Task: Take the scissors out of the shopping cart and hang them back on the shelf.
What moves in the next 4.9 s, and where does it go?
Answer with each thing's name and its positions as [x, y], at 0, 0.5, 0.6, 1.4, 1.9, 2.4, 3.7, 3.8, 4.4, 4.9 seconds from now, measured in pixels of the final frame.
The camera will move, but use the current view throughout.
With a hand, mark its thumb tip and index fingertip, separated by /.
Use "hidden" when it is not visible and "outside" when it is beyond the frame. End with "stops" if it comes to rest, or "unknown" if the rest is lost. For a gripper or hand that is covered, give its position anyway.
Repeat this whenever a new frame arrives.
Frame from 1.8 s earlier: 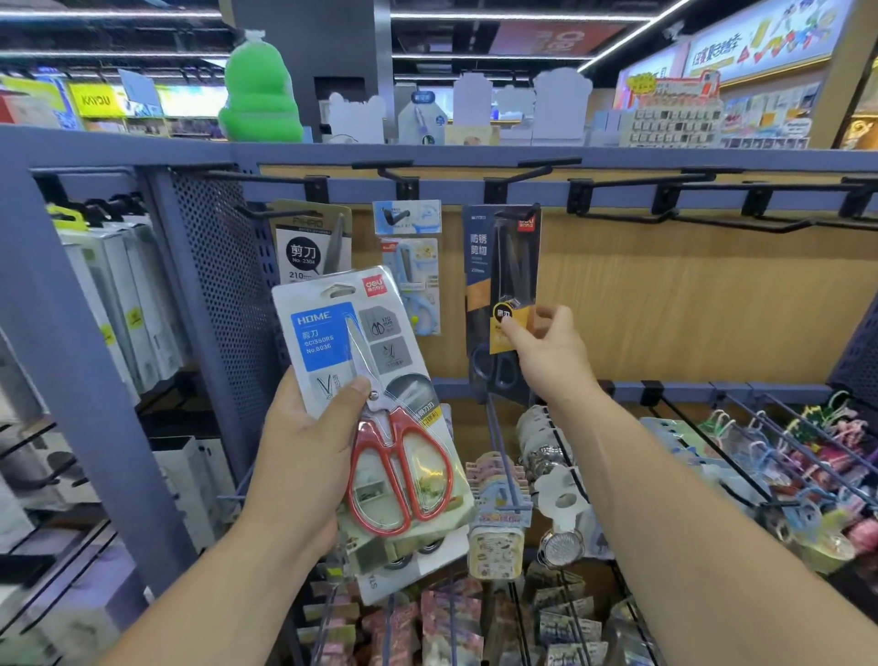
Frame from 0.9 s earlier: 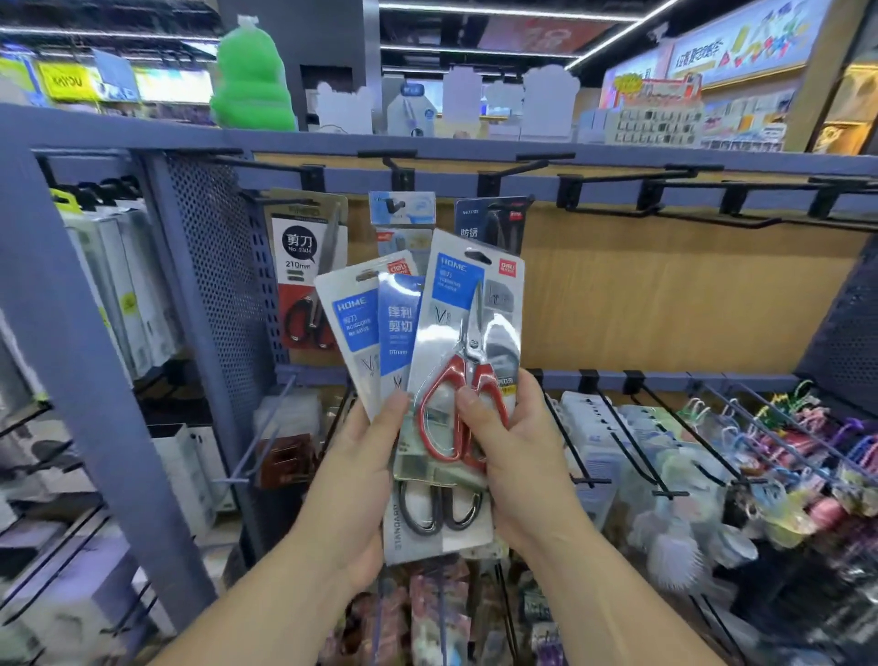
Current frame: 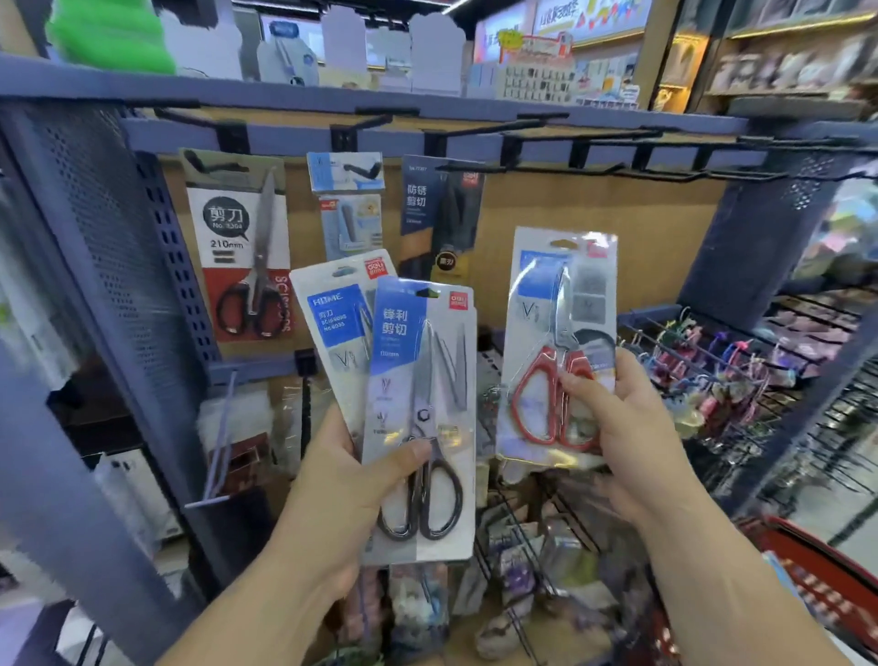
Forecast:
red-handled HOME scissors pack: [558, 349] [644, 266] [637, 263] [546, 245] [591, 229] stops
black-handled scissors pack, blue-white card: [420, 419] [492, 342] [499, 339] [498, 333] [549, 347] [576, 344] [747, 351] [747, 353] [747, 350] [734, 348]
red-handled HOME scissors pack: [340, 336] [419, 269] [426, 270] [434, 263] [491, 290] [512, 314] [678, 265] [685, 261] [670, 256] [696, 247]
left hand: [426, 452]/[401, 398] [501, 372]/[477, 339] [510, 368]/[485, 333] [503, 363]/[483, 320] [535, 343]/[520, 326] [538, 367]/[539, 337] [661, 304]/[669, 277] [664, 297]/[681, 274] [653, 297]/[664, 286] [681, 288]/[690, 279]
right hand: [561, 375]/[564, 346] [657, 316]/[642, 290] [644, 307]/[632, 285] [548, 272]/[548, 284] [559, 370]/[548, 352] [600, 367]/[578, 352] [753, 368]/[752, 350] [753, 368]/[752, 350] [754, 370]/[751, 353] [740, 367]/[738, 346]

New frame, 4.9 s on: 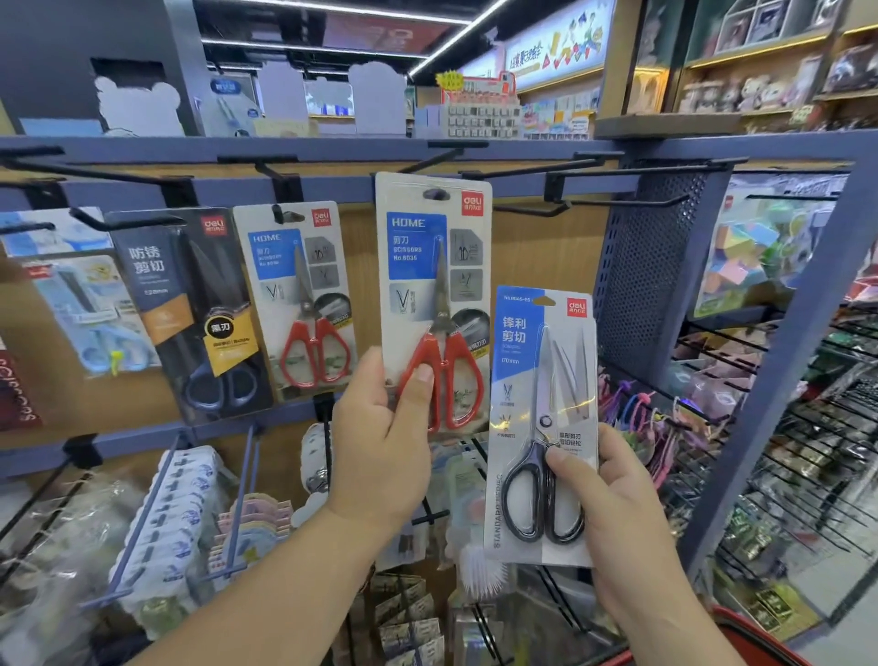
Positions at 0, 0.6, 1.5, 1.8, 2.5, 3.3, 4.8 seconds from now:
black-handled scissors pack, blue-white card: [543, 426] [551, 432] [527, 426] [517, 409] [384, 483] [425, 558] [608, 409]
red-handled HOME scissors pack: [435, 305] [430, 312] [395, 287] [387, 278] [384, 278] [384, 278] hidden
red-handled HOME scissors pack: hidden hidden hidden hidden hidden [389, 544] [440, 328]
left hand: [423, 359]/[431, 347] [424, 365]/[433, 348] [388, 318]/[396, 317] [395, 327]/[394, 336] [373, 479]/[437, 466] [428, 566]/[408, 504] [440, 343]/[441, 312]
right hand: [550, 452]/[548, 424] [557, 459]/[553, 431] [532, 450]/[533, 421] [521, 442]/[521, 415] [398, 512]/[430, 464] [464, 547]/[435, 536] [583, 367]/[571, 372]

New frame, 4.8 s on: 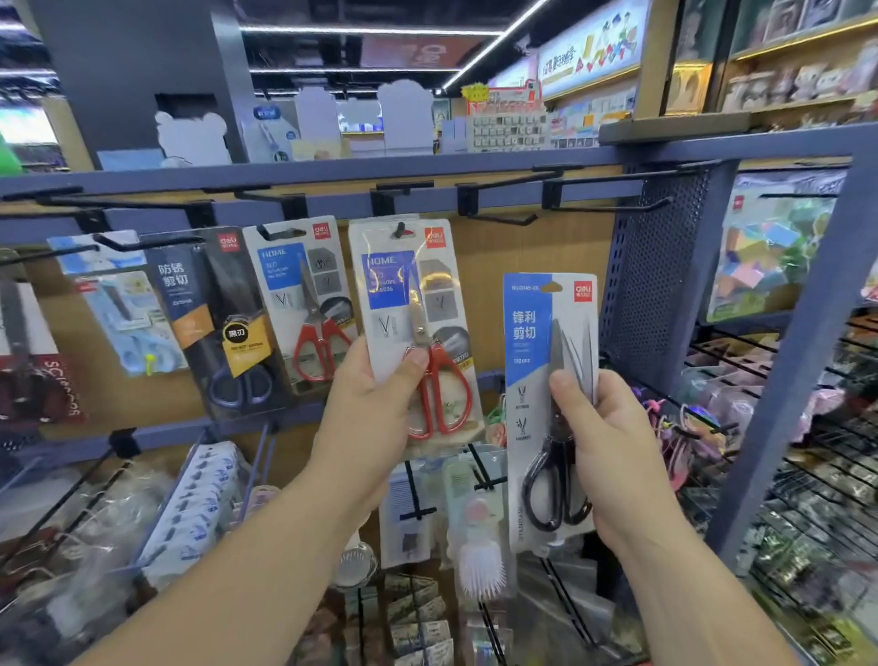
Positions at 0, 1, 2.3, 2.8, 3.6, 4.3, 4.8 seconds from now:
black-handled scissors pack, blue-white card: [551, 409] [506, 306] [469, 360] hidden hidden hidden hidden
red-handled HOME scissors pack: [414, 334] [398, 301] [388, 359] hidden hidden hidden hidden
left hand: [418, 347]/[420, 319] [402, 318]/[403, 312] outside/[501, 632] outside outside outside outside
right hand: [557, 371]/[548, 376] [514, 285]/[517, 300] outside outside outside outside outside

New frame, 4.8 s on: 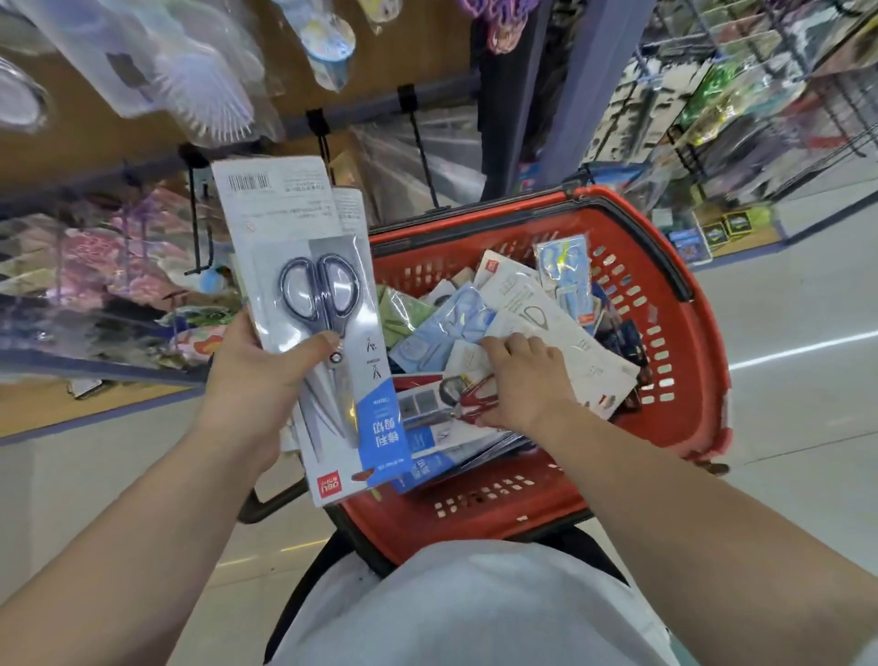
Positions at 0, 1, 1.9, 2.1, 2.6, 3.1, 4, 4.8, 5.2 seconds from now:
bunch of black-handled scissors packs: [316, 330] [433, 303] [345, 234] [353, 220] [325, 259] [270, 257] [283, 267] [271, 280] [244, 282]
red-handled HOME scissors pack: [446, 398] [611, 164] [485, 270] [482, 276] [423, 318] [379, 311] [390, 331] [385, 352] [365, 350]
red and white 210mm scissors pack: hidden [490, 429] [490, 429] [490, 429] [490, 429] [490, 429] [555, 416] [505, 405] [497, 361]
red-handled HOME scissors pack: hidden hidden hidden hidden [537, 359] [537, 359] [537, 359] [560, 402] [541, 403]
left hand: [332, 331]/[302, 306] [452, 306]/[414, 274] [430, 296]/[412, 257] [438, 284]/[416, 244] [426, 333]/[403, 301] [373, 337]/[351, 298] [380, 351]/[344, 307] [375, 370]/[346, 321] [357, 366]/[328, 319]
right hand: [472, 422]/[486, 344] [616, 228]/[622, 224] [518, 298]/[524, 308] [501, 315]/[510, 331] [549, 325]/[571, 303] [503, 418]/[507, 380] [590, 409]/[595, 374] [518, 374]/[539, 322] [528, 324]/[533, 325]

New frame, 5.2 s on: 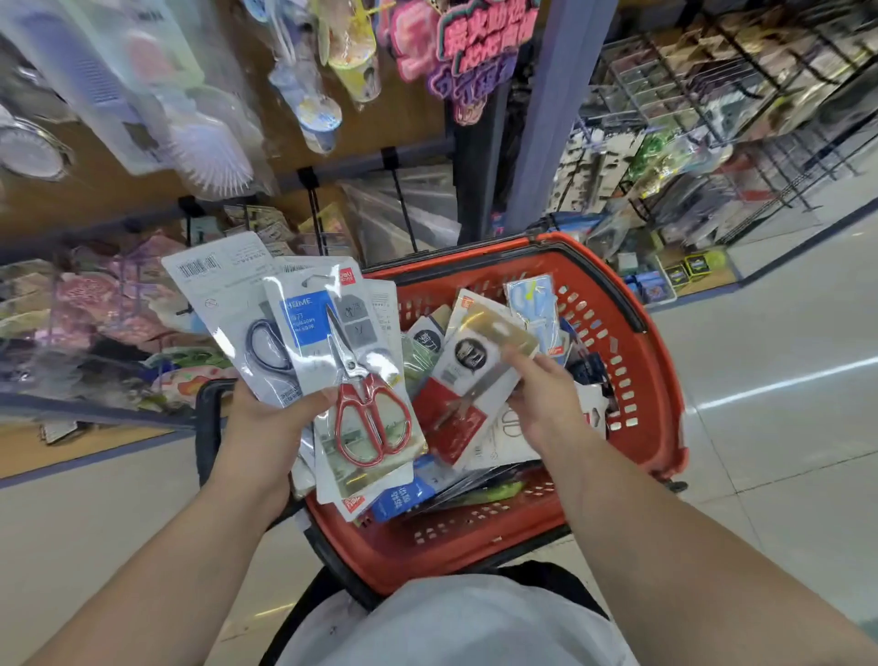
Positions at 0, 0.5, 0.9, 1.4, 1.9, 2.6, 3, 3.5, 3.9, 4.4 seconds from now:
bunch of black-handled scissors packs: [236, 316] [190, 324] [84, 276] outside outside outside outside hidden hidden hidden
red-handled HOME scissors pack: [347, 378] [315, 380] [205, 354] outside outside outside outside hidden hidden hidden
red and white 210mm scissors pack: [466, 384] [439, 376] [211, 373] outside outside outside outside hidden hidden hidden
red-handled HOME scissors pack: [514, 428] [494, 416] [407, 438] [19, 554] outside outside outside outside outside hidden
left hand: [339, 392]/[313, 349] [305, 397]/[270, 354] [215, 372]/[196, 323] outside outside outside outside outside outside outside
right hand: [499, 353]/[504, 355] [475, 352]/[467, 350] [344, 278]/[343, 299] outside outside outside outside unknown

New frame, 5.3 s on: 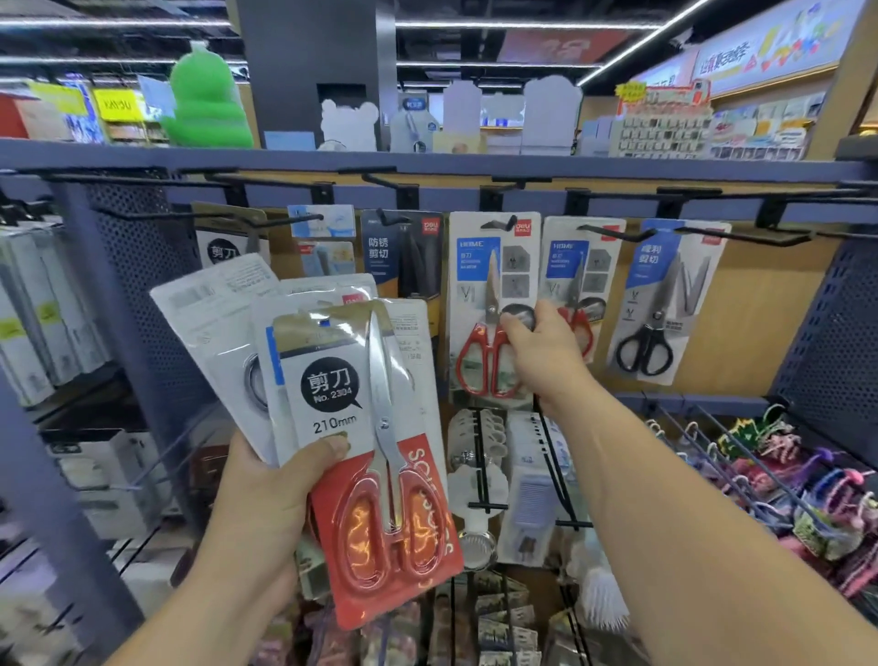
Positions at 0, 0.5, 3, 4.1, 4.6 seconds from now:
bunch of black-handled scissors packs: [219, 343] [241, 358] outside [221, 389] [317, 407]
red-handled HOME scissors pack: [295, 309] [304, 322] outside [353, 449] [432, 459]
red and white 210mm scissors pack: [366, 460] [387, 458] [235, 294] [209, 276] [209, 276]
red-handled HOME scissors pack: [492, 309] [482, 294] stops
left hand: [345, 442]/[328, 390] [369, 440]/[343, 390] outside [300, 455]/[287, 397] [382, 447]/[378, 423]
right hand: [505, 309]/[505, 307] [383, 505]/[437, 398] [220, 301]/[254, 294] [337, 479]/[391, 427] [409, 520]/[463, 424]

